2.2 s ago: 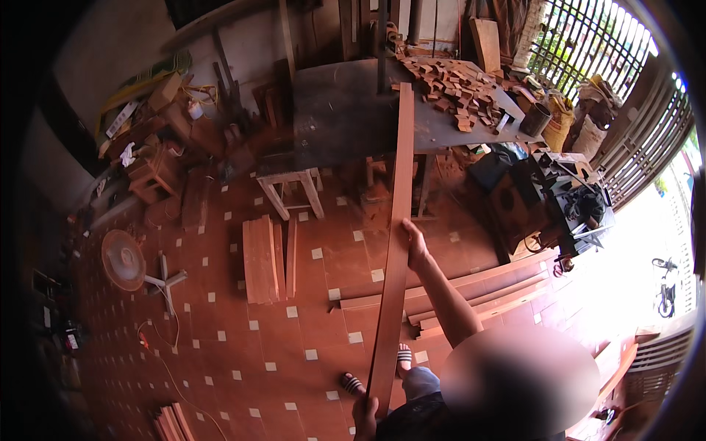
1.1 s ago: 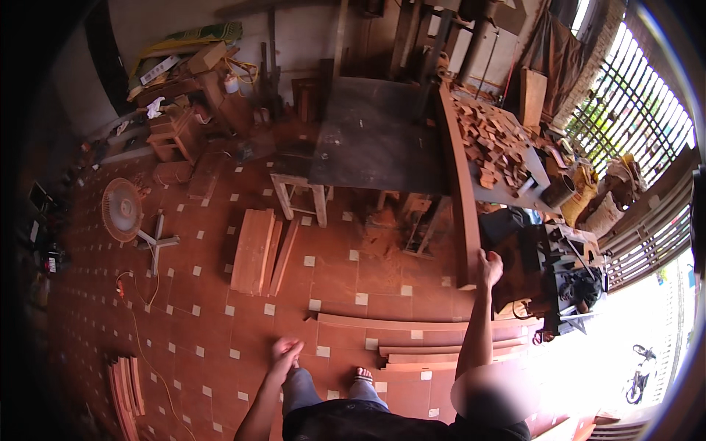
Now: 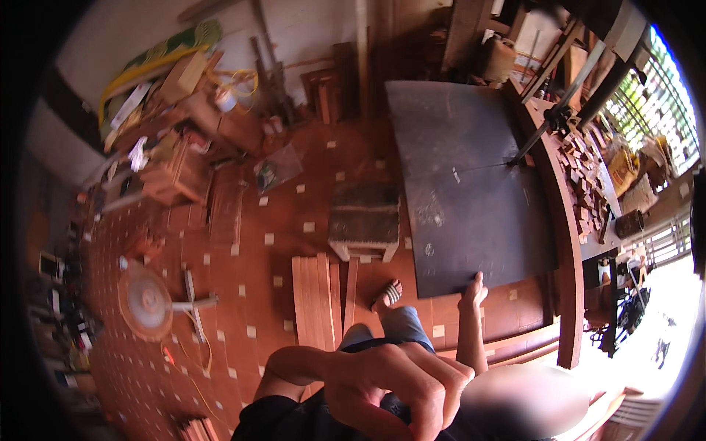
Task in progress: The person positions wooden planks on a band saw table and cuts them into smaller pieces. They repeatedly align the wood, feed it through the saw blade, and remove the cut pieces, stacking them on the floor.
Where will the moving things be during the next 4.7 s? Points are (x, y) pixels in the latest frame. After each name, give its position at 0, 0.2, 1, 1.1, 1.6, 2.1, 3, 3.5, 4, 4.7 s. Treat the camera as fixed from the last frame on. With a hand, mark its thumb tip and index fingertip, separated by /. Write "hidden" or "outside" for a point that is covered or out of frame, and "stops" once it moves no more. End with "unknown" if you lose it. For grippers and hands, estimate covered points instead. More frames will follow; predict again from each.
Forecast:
left hand: outside (441, 333)/(450, 340) (515, 151)/(511, 159) (488, 141)/(488, 150) (382, 92)/(379, 87) (362, 56)/(367, 67) (404, 122)/(406, 132) (408, 90)/(404, 97) (418, 109)/(423, 118) (408, 164)/(415, 156)
right hand: (481, 269)/(473, 278) (473, 275)/(472, 288) (466, 284)/(457, 300) (468, 282)/(462, 299) (479, 287)/(466, 303) (479, 289)/(468, 302) (485, 303)/(467, 315) (483, 315)/(465, 326) (486, 309)/(478, 322) (543, 205)/(569, 198)

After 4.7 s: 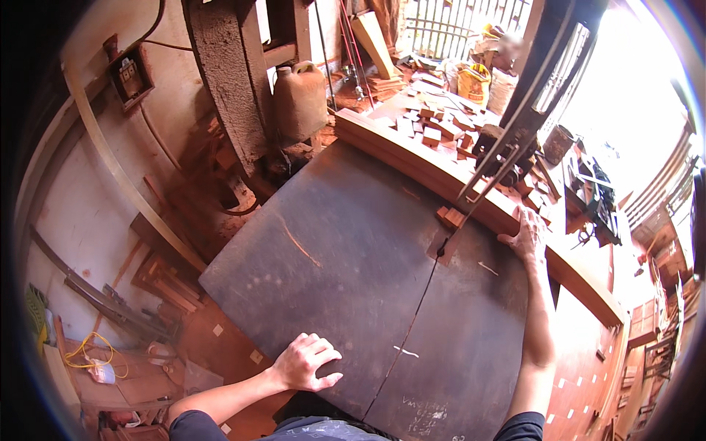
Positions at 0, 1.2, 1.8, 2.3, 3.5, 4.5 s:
long wooden plank with slotted ends: (491, 202) (545, 368) (457, 403) (458, 382) (468, 371) (515, 335)
left hand: (340, 375)/(337, 358) (379, 375)/(385, 365) (384, 290)/(391, 277) (333, 294)/(333, 283) (322, 295)/(322, 293) (380, 281)/(384, 280)
right hand: (501, 239)/(521, 205) (545, 431)/(561, 422) outside outside/(527, 431) (560, 395)/(552, 391) (574, 349)/(568, 347)

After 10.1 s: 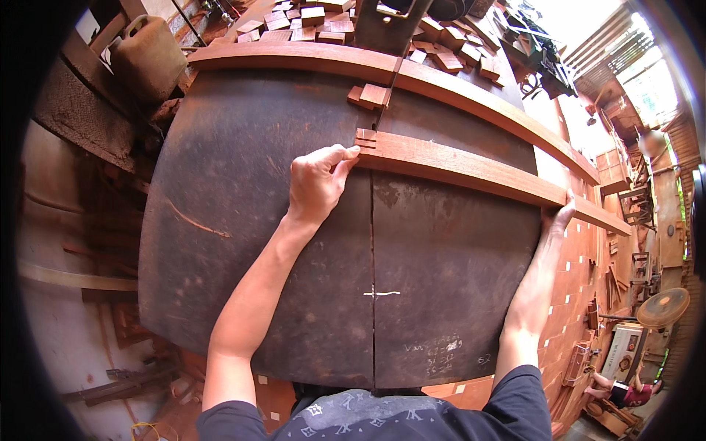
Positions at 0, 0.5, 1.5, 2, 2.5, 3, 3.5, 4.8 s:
long wooden plank with slotted ends: (505, 180) (507, 181) (510, 184) (511, 184) (508, 180) (508, 178) (509, 178) (531, 245)
left hand: (352, 157)/(349, 154) (350, 154)/(348, 151) (352, 154)/(348, 151) (351, 153)/(350, 150) (351, 149)/(351, 146) (350, 148)/(351, 145) (357, 147)/(353, 143) (494, 259)/(498, 243)
right hand: (570, 190)/(561, 181) (570, 191)/(559, 181) (576, 198)/(567, 185) (577, 197)/(566, 184) (576, 195)/(565, 182) (576, 193)/(563, 180) (576, 192)/(563, 179) (599, 249)/(597, 241)

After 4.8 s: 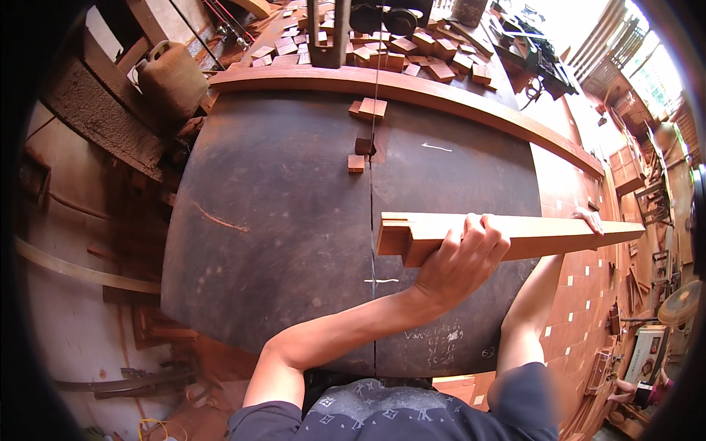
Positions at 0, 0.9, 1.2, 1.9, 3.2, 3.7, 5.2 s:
long wooden plank with slotted ends: (529, 236) (518, 187) (515, 181) (514, 175) stops
left hand: (486, 246)/(487, 229) (462, 190)/(453, 163) (460, 185)/(451, 157) (457, 176)/(450, 148) stops
right hand: (604, 238)/(602, 230) (580, 189)/(571, 182) (577, 187)/(569, 180) (576, 182)/(569, 173) stops

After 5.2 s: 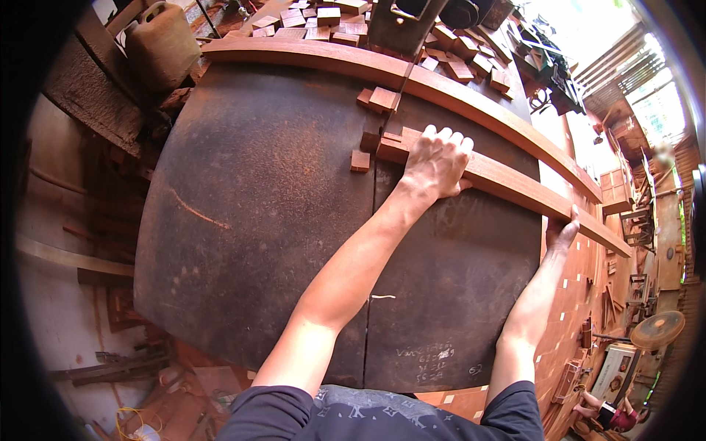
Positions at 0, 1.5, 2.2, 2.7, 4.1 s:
long wooden plank with slotted ends: (518, 189) (535, 256) (660, 318) hidden (388, 253)
left hand: (466, 181)/(461, 151) (472, 267)/(479, 250) (472, 322)/(482, 261) (190, 192)/(158, 168) (224, 288)/(216, 277)
right hand: (577, 205)/(570, 194) (593, 271)/(594, 250) unknown

